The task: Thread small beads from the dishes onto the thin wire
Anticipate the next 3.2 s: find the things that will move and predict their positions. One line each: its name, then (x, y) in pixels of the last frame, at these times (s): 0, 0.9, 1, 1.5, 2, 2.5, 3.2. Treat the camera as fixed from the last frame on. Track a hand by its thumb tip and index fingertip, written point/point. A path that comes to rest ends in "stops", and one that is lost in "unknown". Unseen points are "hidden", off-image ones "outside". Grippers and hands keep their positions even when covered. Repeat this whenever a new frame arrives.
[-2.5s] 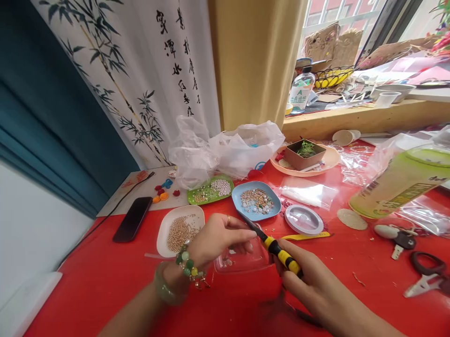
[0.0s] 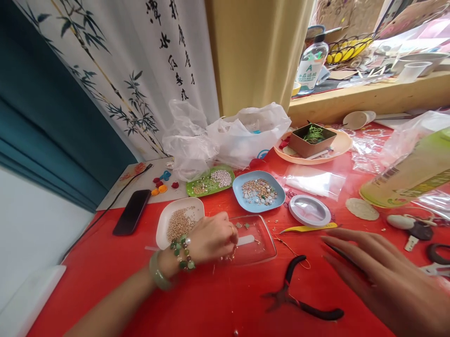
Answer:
yellow and black long-nose pliers: (362, 270) (380, 271) (380, 271) (380, 271) (380, 271) hidden hidden
thin beading wire: (234, 242) (235, 236) (237, 234) (245, 231) (250, 232) (254, 231) (246, 213)
left hand: (230, 245)/(234, 248) (232, 237)/(234, 235) (233, 236)/(235, 234) (238, 234)/(244, 233) (251, 235)/(252, 232) (254, 240)/(254, 237) (246, 216)/(249, 209)
right hand: (319, 260)/(307, 238) (245, 246)/(232, 233) (245, 243)/(236, 233) (258, 233)/(247, 234) (257, 231)/(251, 234) (262, 219)/(257, 224) (257, 214)/(251, 220)

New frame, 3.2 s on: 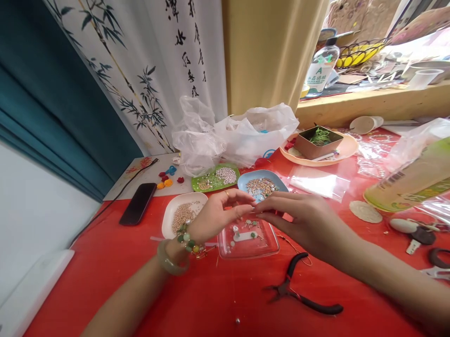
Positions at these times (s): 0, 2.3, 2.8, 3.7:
yellow and black long-nose pliers: hidden (398, 274) (304, 271) (290, 256)
thin beading wire: (253, 208) (257, 215) (263, 212) (268, 220)
left hand: (253, 210)/(256, 204) (257, 213)/(253, 214) (259, 208)/(259, 206) (267, 218)/(264, 219)
right hand: (265, 209)/(259, 215) (399, 280)/(364, 286) (329, 292)/(292, 289) (304, 269)/(274, 265)

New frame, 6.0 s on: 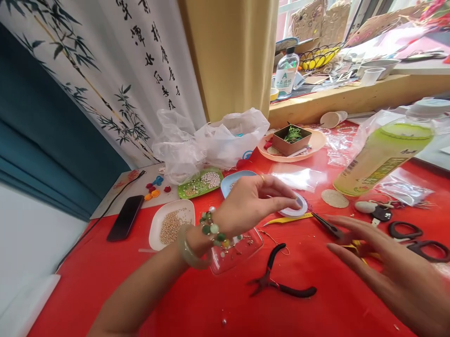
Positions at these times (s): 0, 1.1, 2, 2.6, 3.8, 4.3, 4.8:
thin beading wire: (301, 207) hidden (247, 285) (248, 278) (236, 218) (241, 216) (232, 216)
small pearl bead: (224, 321) (224, 321) (242, 297) (247, 273) hidden hidden hidden
left hand: (299, 202)/(295, 201) (208, 227)/(219, 223) (237, 301)/(240, 286) (243, 279)/(246, 271) (226, 203)/(225, 191) (238, 224)/(250, 218) (224, 220)/(236, 214)

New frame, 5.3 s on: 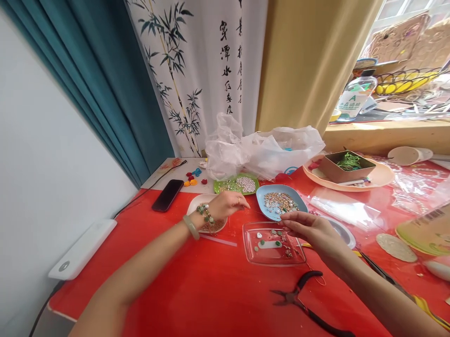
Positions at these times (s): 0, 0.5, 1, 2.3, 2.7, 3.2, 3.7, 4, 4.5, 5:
thin beading wire: (280, 217) (313, 211) (363, 223) (337, 233) (287, 220) (282, 218) (291, 219) (281, 219) (280, 219) (292, 209)
left hand: (245, 208)/(253, 211) (222, 205)/(227, 205) (218, 209)/(222, 209) (274, 208)/(275, 208) (280, 214)/(284, 216) (275, 213)/(279, 216) (269, 208)/(269, 210) (278, 220)/(279, 221) (276, 219)/(276, 220) (276, 233)/(278, 235)
right hand: (283, 220)/(282, 219) (316, 212)/(314, 207) (371, 222)/(365, 219) (345, 237)/(337, 234) (293, 219)/(291, 225) (290, 219)/(289, 225) (299, 218)/(296, 225) (285, 220)/(285, 224) (285, 222)/(282, 221) (302, 211)/(297, 215)

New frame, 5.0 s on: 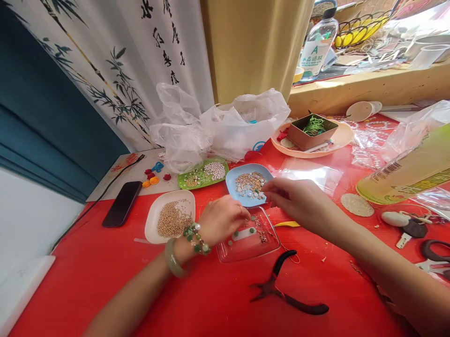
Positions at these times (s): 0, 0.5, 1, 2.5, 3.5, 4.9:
thin beading wire: (261, 192) (257, 198) (252, 208) (253, 196) (248, 205) (245, 205)
left hand: (247, 220)/(250, 221) (249, 218)/(249, 217) (240, 200)/(238, 197) (245, 218)/(239, 223) (238, 198)/(237, 195) (245, 204)/(242, 201)
right hand: (271, 192)/(266, 197) (264, 200)/(263, 205) (259, 211)/(260, 215) (255, 196)/(257, 202) (252, 204)/(255, 211) (246, 205)/(249, 215)

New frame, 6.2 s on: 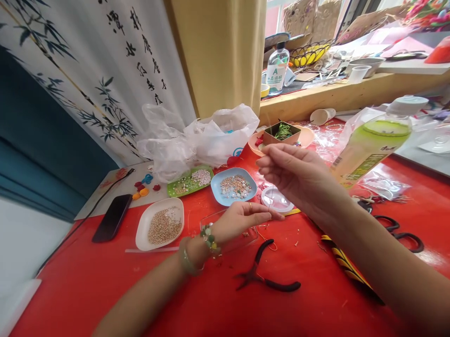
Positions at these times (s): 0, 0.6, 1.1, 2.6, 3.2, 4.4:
thin beading wire: (259, 150) (286, 127) (228, 200) (225, 210) (227, 213) (233, 213)
left hand: (275, 216)/(286, 219) (255, 211)/(266, 216) (235, 208)/(242, 200) (225, 209)/(228, 211) (227, 205)/(232, 217) (228, 216)/(231, 219)
right hand: (269, 149)/(263, 154) (300, 123)/(299, 124) (249, 203)/(231, 201) (231, 209)/(228, 213) (236, 210)/(232, 215) (249, 198)/(243, 205)

